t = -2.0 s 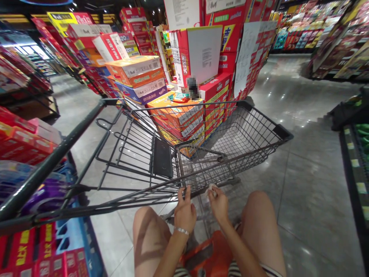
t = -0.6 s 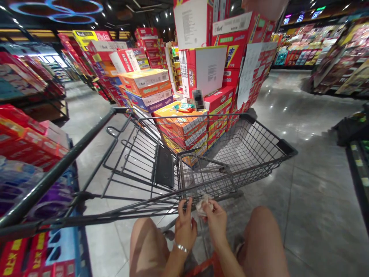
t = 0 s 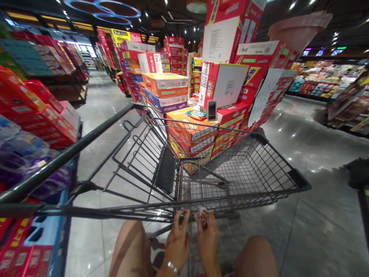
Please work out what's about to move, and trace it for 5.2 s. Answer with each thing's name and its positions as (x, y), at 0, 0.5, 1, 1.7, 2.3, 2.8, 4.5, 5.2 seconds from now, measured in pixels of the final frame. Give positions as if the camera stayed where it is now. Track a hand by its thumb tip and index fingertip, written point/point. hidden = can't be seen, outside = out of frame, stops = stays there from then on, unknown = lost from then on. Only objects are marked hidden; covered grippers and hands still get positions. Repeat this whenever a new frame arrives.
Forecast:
crumpled white wipe: (202, 212) (209, 222) (207, 217) (219, 211) (213, 211) (211, 213) (207, 212) (209, 209)
left hand: (182, 235)/(188, 212) (184, 240)/(190, 212) (189, 240)/(194, 208) (196, 237)/(194, 208) (203, 232)/(205, 211) (200, 231)/(204, 222) (194, 223)/(201, 203) (194, 222)/(200, 204)
right hand: (200, 217)/(199, 213) (207, 225)/(207, 223) (205, 216)/(204, 214) (216, 213)/(217, 211) (211, 211)/(210, 211) (209, 210)/(212, 213) (209, 205)/(209, 208) (214, 208)/(214, 208)

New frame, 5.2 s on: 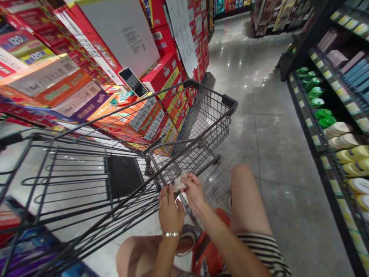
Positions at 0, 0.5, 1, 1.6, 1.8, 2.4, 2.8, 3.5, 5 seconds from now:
crumpled white wipe: (180, 182) (185, 177) (188, 177) (191, 177) (189, 176) (190, 175) (188, 176) (187, 176) (198, 171)
left hand: (176, 199)/(171, 184) (177, 198)/(173, 182) (179, 199)/(172, 181) (178, 200)/(172, 182) (179, 200)/(172, 182) (180, 200)/(172, 182) (181, 200)/(173, 182) (181, 200)/(173, 182) (187, 197)/(185, 182)

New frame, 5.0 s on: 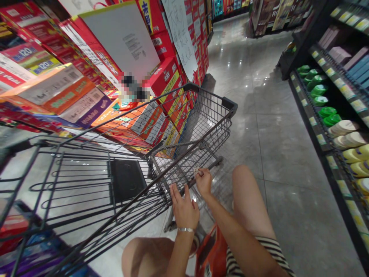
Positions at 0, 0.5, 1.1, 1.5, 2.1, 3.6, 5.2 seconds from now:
crumpled white wipe: (199, 173) (192, 178) (188, 179) (193, 174) (192, 176) (203, 172) (197, 176)
left hand: (189, 200)/(186, 185) (189, 200)/(185, 184) (187, 201)/(183, 184) (187, 197)/(181, 179) (187, 197)/(181, 178) (186, 199)/(182, 181) (191, 202)/(182, 183)
right hand: (197, 174)/(196, 170) (191, 176)/(191, 175) (190, 178)/(190, 175) (190, 174)/(191, 172) (191, 178)/(191, 175) (201, 171)/(199, 168) (196, 176)/(194, 171)

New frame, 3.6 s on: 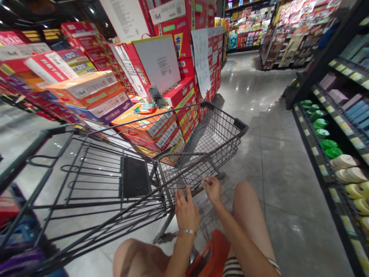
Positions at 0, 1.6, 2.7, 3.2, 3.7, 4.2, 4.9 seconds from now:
left hand: (188, 205)/(187, 186) (192, 208)/(187, 188) (195, 205)/(192, 187) (194, 199)/(190, 181) (192, 201)/(191, 181) stops

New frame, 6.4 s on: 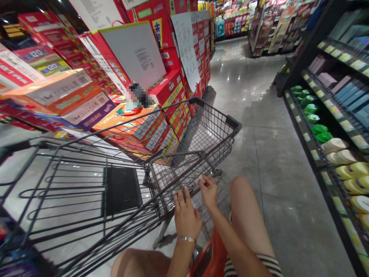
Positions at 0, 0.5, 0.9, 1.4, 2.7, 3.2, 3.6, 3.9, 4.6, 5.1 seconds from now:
crumpled white wipe: (202, 180) (203, 182) (203, 180) (211, 184) (207, 182) (207, 185) (209, 184) (205, 185) (204, 183) (206, 181)
left hand: (191, 209)/(185, 188) (190, 210)/(185, 188) (186, 212)/(185, 189) (195, 217)/(192, 197) (198, 208)/(198, 186) stops
right hand: (200, 180)/(199, 177) (202, 183)/(199, 179) (205, 184)/(201, 181) (215, 190)/(213, 185) (204, 183)/(204, 181) (207, 186)/(204, 178) (213, 189)/(208, 182) (208, 188)/(203, 178) (204, 189)/(200, 179) (210, 190)/(204, 179)

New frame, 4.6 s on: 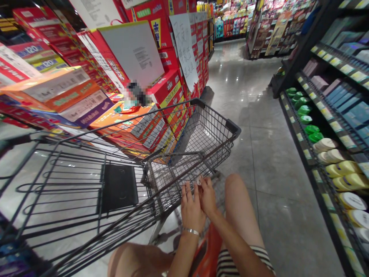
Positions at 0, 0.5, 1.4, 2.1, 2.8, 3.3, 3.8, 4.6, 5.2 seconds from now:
crumpled white wipe: (200, 180) (202, 178) (206, 175) (206, 174) (207, 173) (207, 175) (209, 174) (210, 169) (210, 170)
left hand: (196, 202)/(196, 184) (195, 202)/(194, 182) (196, 201)/(193, 183) (196, 201)/(193, 181) (197, 200)/(193, 181) (197, 202)/(195, 182) (196, 205)/(196, 188) (200, 196)/(200, 177) (202, 197)/(201, 178)
right hand: (200, 186)/(197, 176) (205, 186)/(201, 176) (208, 180)/(205, 173) unknown

